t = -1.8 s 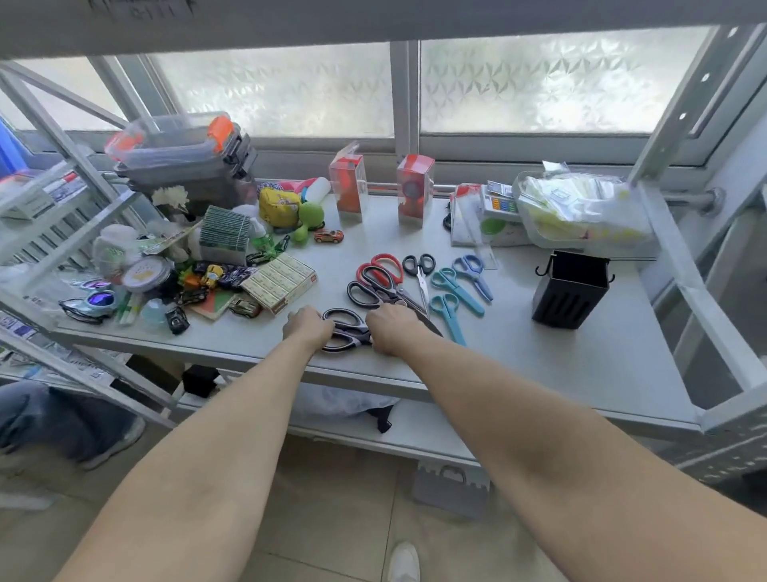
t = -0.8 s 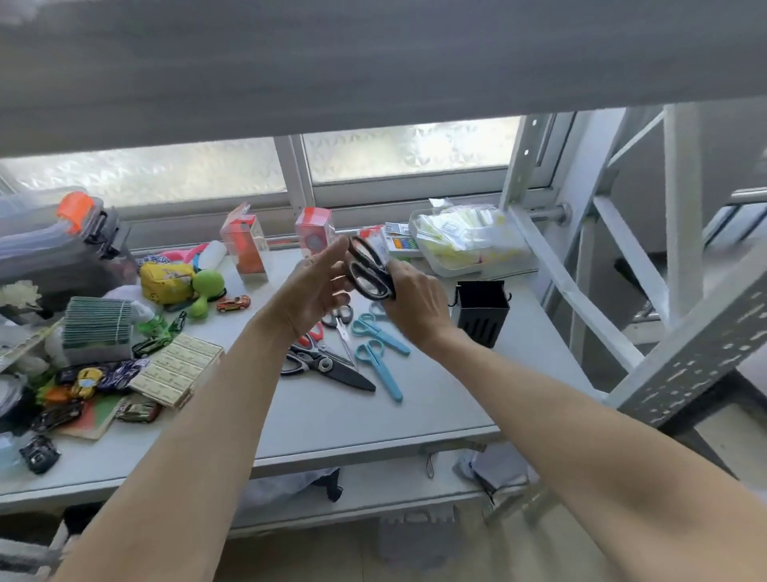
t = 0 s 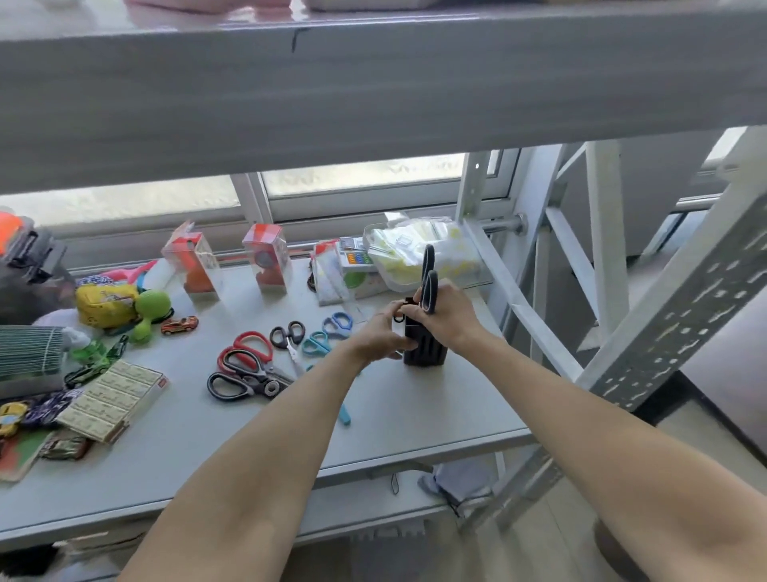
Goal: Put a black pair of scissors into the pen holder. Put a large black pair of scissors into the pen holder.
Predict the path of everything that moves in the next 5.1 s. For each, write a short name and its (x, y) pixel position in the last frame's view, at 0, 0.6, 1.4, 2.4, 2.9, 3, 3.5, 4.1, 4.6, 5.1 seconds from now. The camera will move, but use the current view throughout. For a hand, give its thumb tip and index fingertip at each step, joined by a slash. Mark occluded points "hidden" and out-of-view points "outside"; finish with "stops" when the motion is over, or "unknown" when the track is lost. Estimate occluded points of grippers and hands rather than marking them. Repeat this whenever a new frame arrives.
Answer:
black scissors with grey-lined handles: (428, 288) (406, 294) hidden (406, 305) stops
large black scissors: (254, 382) (254, 382) (254, 382) (249, 379) (267, 325) (293, 316) (465, 246) (419, 288) (415, 293) (401, 279)
left hand: (416, 344)/(415, 306) (421, 345)/(418, 315) (415, 352)/(407, 322) (212, 369)/(213, 382) (234, 301)/(244, 303) (247, 292)/(264, 293) (371, 314)/(369, 297) (412, 342)/(405, 308) (412, 345)/(405, 310) (405, 342)/(401, 302)
right hand: (402, 307)/(416, 308) (378, 313)/(409, 296) (372, 244)/(367, 242) (289, 390)/(281, 376) (299, 352)/(301, 334) (307, 339)/(310, 321) (432, 252)/(432, 234) (424, 318)/(414, 303) (421, 316)/(419, 315) (444, 273)/(424, 270)

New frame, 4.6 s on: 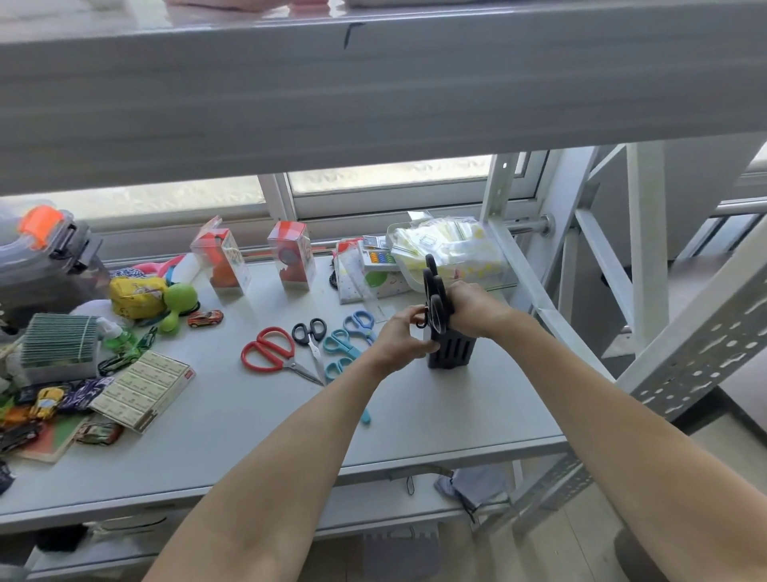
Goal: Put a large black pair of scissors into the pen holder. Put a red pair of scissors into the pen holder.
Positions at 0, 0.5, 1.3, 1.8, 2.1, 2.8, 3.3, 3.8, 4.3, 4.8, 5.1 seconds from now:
large black scissors: (440, 294) (427, 280) stops
red scissors: (279, 356) (279, 356) (279, 356) (267, 357) (259, 354) (444, 348) (483, 271) (447, 298) (459, 298) stops
left hand: (435, 347)/(429, 311) (428, 344)/(425, 303) (244, 348)/(232, 334) (253, 352)/(246, 347) (250, 325)/(247, 333) (376, 321)/(376, 317) (436, 344)/(422, 297) (439, 342)/(432, 309) (437, 344)/(431, 310) (433, 345)/(428, 307) (351, 330)/(354, 322)
right hand: (446, 318)/(443, 317) (471, 275)/(450, 271) (297, 361)/(287, 345) (302, 379)/(296, 365) (282, 379)/(289, 353) (419, 349)/(424, 342) (465, 277)/(471, 268) (445, 316)/(439, 304) (446, 308)/(459, 270) (468, 281)/(469, 270) (439, 299)/(430, 301)

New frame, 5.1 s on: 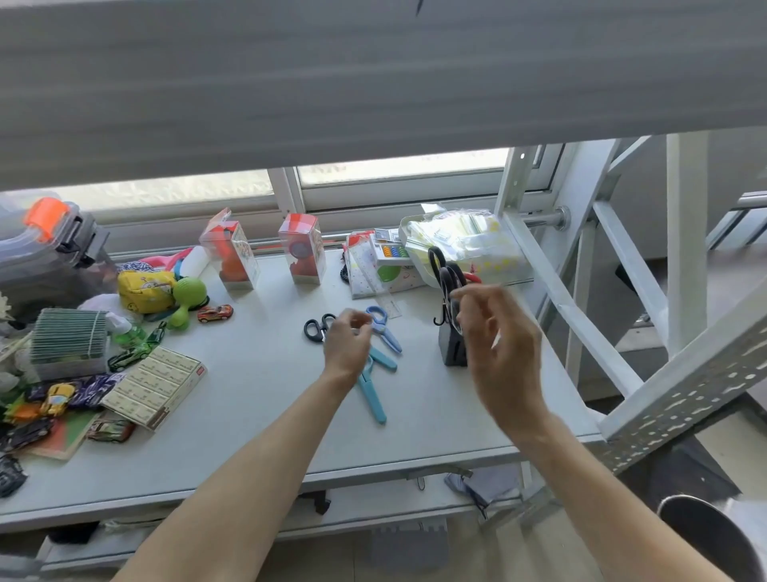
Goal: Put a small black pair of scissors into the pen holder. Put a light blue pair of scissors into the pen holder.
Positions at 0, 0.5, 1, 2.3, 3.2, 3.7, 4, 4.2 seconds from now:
small black scissors: (319, 331) (324, 337) (319, 346) (586, 301) (491, 274) (485, 293) hidden hidden
left hand: (366, 326)/(369, 319) (306, 345)/(321, 321) (306, 336)/(310, 328) (457, 344)/(436, 307) (459, 342)/(450, 318) (459, 342)/(451, 320) (462, 342)/(448, 315) (427, 337)/(414, 307)
right hand: (468, 297)/(457, 299) (334, 363)/(327, 348) (332, 373)/(326, 358) (565, 288)/(550, 284) (479, 292)/(483, 298) (479, 300)/(471, 302) (499, 257)/(480, 256) (498, 235)/(485, 227)

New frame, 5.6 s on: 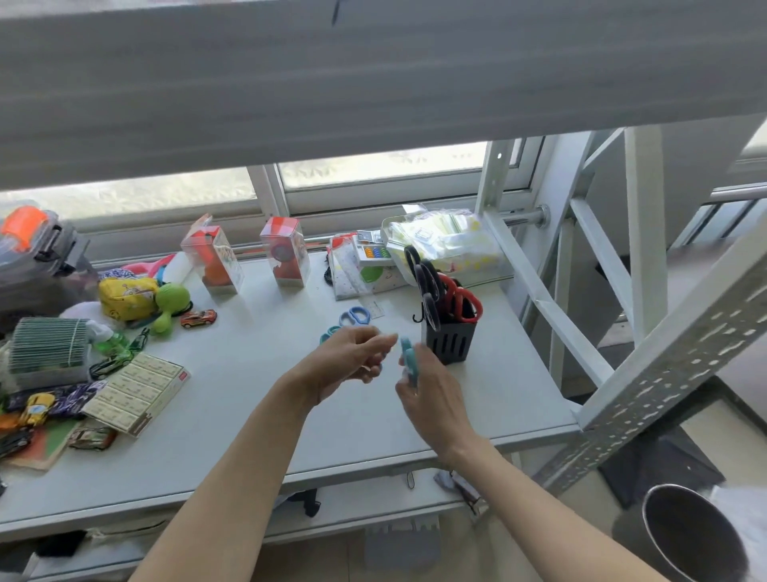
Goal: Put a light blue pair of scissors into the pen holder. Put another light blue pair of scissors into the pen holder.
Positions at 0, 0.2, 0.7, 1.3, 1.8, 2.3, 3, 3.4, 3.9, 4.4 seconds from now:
light blue scissors: (409, 361) (490, 343) (493, 262) (470, 290) hidden hidden hidden hidden hidden hidden
light blue scissors: (331, 336) (331, 336) (331, 336) (331, 336) (331, 336) (336, 347) (435, 320) (529, 253) (478, 274) (468, 287)
left hand: (398, 335)/(391, 354) (406, 330)/(403, 335) (434, 339)/(422, 300) (434, 339)/(427, 308) (324, 339)/(325, 321) (320, 350)/(325, 332) (379, 318)/(383, 316) (445, 338)/(430, 299) (444, 332)/(435, 297) (434, 335)/(425, 297)
right hand: (406, 372)/(405, 363) (466, 341)/(467, 344) (474, 270)/(477, 265) (463, 299)/(457, 293) (432, 287)/(416, 277) (361, 368)/(353, 348) (417, 325)/(418, 329) (510, 249)/(507, 258) (463, 279)/(467, 293) (485, 252)/(474, 269)

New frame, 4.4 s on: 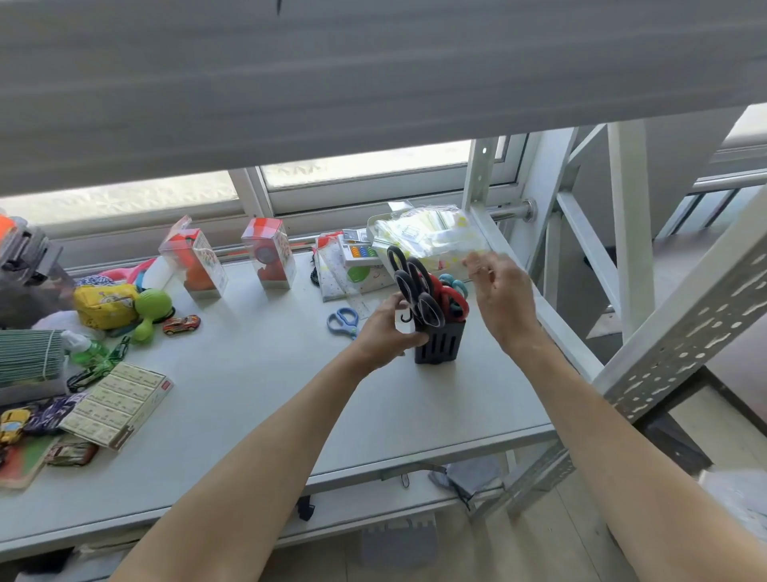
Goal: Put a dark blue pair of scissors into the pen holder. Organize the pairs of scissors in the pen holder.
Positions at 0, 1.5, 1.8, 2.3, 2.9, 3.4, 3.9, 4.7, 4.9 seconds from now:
red scissors: (449, 301) (449, 301) (449, 301) (449, 301) (449, 301) (449, 301) (449, 301) (438, 294) (432, 296)
light blue scissors: hidden (451, 287) (451, 287) (451, 287) (451, 287) hidden hidden (450, 300) (445, 304)
dark blue scissors: (345, 324) (353, 365) (449, 361) (499, 257) (483, 253) (466, 282) (463, 287) (469, 294) (463, 300)
left hand: (424, 336)/(414, 297) (349, 345)/(346, 353) (385, 336)/(384, 329) (434, 333)/(428, 304) (433, 334)/(425, 302) (436, 333)/(424, 300) (460, 327)/(418, 270) (448, 319)/(426, 273) (442, 325)/(424, 277)
right hand: (472, 251)/(462, 268) (368, 380)/(370, 376) (429, 372)/(431, 359) (479, 267)/(480, 266) (467, 262)/(469, 265) (447, 284)/(457, 293) (453, 304)/(457, 305) (447, 321)/(441, 262) (436, 330)/(423, 258)

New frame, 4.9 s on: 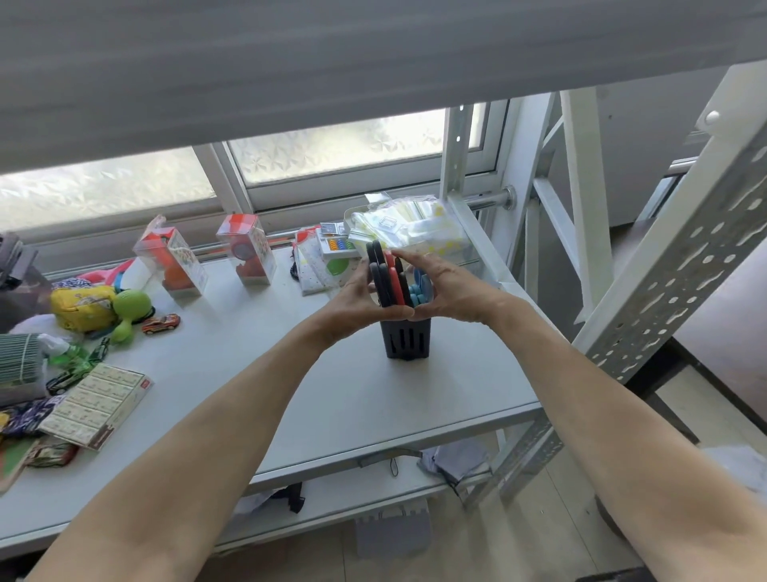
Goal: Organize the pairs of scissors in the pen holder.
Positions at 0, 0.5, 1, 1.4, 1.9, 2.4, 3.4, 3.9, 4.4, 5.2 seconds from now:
black scissors with grey-lined handles: (381, 287) (374, 289) (376, 292) (374, 292) (370, 285) (372, 280) (373, 290) (357, 288) stops
large black scissors: (382, 272) (375, 275) (377, 276) (379, 276) (376, 273) (378, 270) (377, 273) (362, 270) stops
red scissors: (395, 283) (387, 282) (390, 286) (391, 287) (391, 285) (392, 282) (390, 287) (375, 283) stops
light blue scissors: (413, 292) (409, 296) (411, 302) (411, 302) (410, 299) (409, 300) (408, 305) (393, 297) stops
light blue scissors: (419, 289) (415, 293) (417, 299) (417, 299) (416, 299) (415, 300) (414, 304) (400, 295) stops
dark blue scissors: (424, 286) (418, 290) (421, 294) (422, 296) (422, 299) (421, 300) (421, 303) (406, 291) stops
black slotted pen holder: (406, 332) (406, 332) (406, 332) (406, 332) (406, 332) (406, 332) (400, 333) (390, 326) stops
left hand: (411, 313)/(395, 266) (408, 313)/(390, 270) (407, 317)/(391, 273) (408, 325)/(399, 279) (405, 302)/(389, 247) (396, 302)/(390, 256) (403, 329)/(399, 285) (389, 320)/(385, 289) (386, 324)/(381, 285) (384, 313)/(372, 280)
right hand: (407, 318)/(392, 248) (407, 320)/(397, 270) (414, 297)/(407, 272) (411, 297)/(411, 273) (396, 306)/(401, 262) (405, 318)/(409, 270) (407, 327)/(414, 287) (394, 319)/(397, 277) (393, 332)/(414, 281) (409, 268)/(410, 260)

